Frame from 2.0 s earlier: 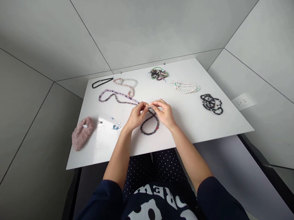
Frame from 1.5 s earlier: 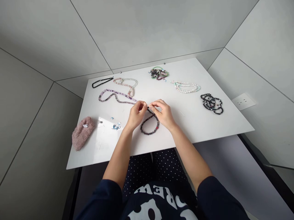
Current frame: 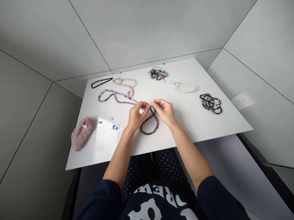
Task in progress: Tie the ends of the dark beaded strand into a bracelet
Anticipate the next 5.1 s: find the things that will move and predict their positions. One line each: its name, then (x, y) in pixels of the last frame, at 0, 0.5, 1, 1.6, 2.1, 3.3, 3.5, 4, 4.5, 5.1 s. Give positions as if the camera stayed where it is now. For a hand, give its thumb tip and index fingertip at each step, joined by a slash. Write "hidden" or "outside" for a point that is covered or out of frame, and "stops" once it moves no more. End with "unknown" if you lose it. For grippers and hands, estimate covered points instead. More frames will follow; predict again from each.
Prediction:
left hand: (150, 106)/(149, 107) (150, 107)/(151, 108) (151, 105)/(149, 107) (151, 104)/(149, 106) (141, 100)/(138, 101) (144, 102)/(142, 104) (151, 107)/(149, 107) (150, 106)/(149, 106) (149, 104)/(147, 105) (147, 103)/(145, 103)
right hand: (152, 103)/(151, 104) (152, 102)/(151, 103) (151, 104)/(150, 104) (151, 105)/(150, 105) (161, 97)/(161, 99) (161, 97)/(160, 100) (157, 100)/(155, 101) (153, 102)/(150, 103) (147, 108)/(146, 108) (151, 105)/(151, 107)

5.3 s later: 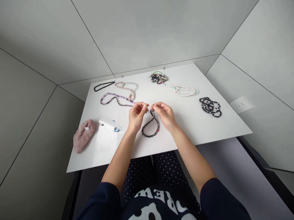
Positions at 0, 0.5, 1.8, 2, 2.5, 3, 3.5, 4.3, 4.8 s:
left hand: (148, 105)/(146, 106) (145, 104)/(143, 105) (150, 106)/(149, 107) (149, 105)/(148, 107) (153, 109)/(152, 107) (153, 110)/(150, 107) (150, 109)/(149, 109) stops

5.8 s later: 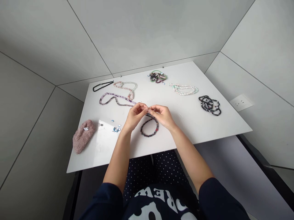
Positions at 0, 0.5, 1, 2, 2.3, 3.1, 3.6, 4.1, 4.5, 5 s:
left hand: (149, 109)/(147, 109) (149, 108)/(148, 109) (150, 109)/(149, 110) (137, 101)/(133, 103) (137, 101)/(134, 104) (143, 104)/(143, 106) (151, 109)/(151, 109) (152, 109)/(148, 104) (151, 109)/(150, 110) (149, 107)/(146, 109)
right hand: (148, 110)/(148, 111) (150, 110)/(146, 110) (151, 109)/(147, 109) (160, 100)/(161, 102) (161, 100)/(162, 101) (156, 102)/(158, 103) (151, 107)/(152, 104) (151, 107)/(158, 105) (150, 108)/(158, 106) (151, 106)/(153, 107)

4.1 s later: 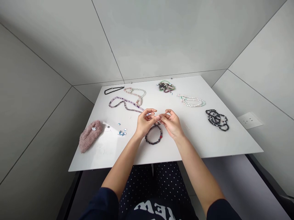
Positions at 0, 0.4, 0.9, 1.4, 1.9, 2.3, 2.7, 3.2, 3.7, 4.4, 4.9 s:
left hand: (160, 117)/(156, 112) (160, 117)/(158, 117) (158, 115)/(154, 116) (158, 115)/(154, 116) (160, 118)/(157, 118) (156, 119)/(160, 120) (156, 120)/(161, 120) (157, 118)/(158, 121) (158, 116)/(154, 118) (157, 114)/(152, 115) (147, 107)/(145, 111)
right hand: (160, 115)/(166, 113) (159, 116)/(166, 114) (160, 114)/(161, 115) (157, 117)/(157, 117) (160, 114)/(159, 116) (161, 114)/(160, 115) (161, 114)/(160, 115) (162, 113)/(162, 113) (159, 119)/(158, 115) (160, 114)/(159, 114) (166, 111)/(166, 111)

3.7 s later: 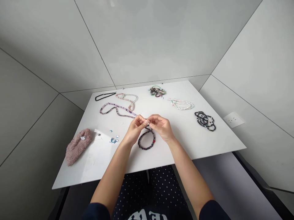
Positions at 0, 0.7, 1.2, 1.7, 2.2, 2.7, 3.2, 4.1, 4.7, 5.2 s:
left hand: (149, 121)/(145, 123) (148, 119)/(144, 120) (137, 113)/(136, 116) (140, 114)/(137, 117) (141, 114)/(138, 118) (141, 114)/(137, 117) (141, 115)/(138, 117) (153, 122)/(150, 120) (154, 123)/(151, 124) (152, 120)/(147, 122)
right hand: (149, 124)/(149, 120) (151, 119)/(151, 119) (157, 115)/(157, 115) (158, 115)/(159, 115) (156, 116)/(157, 116) (158, 115)/(159, 115) (150, 121)/(150, 122) (152, 118)/(153, 118) (154, 116)/(155, 116) (160, 113)/(158, 113)

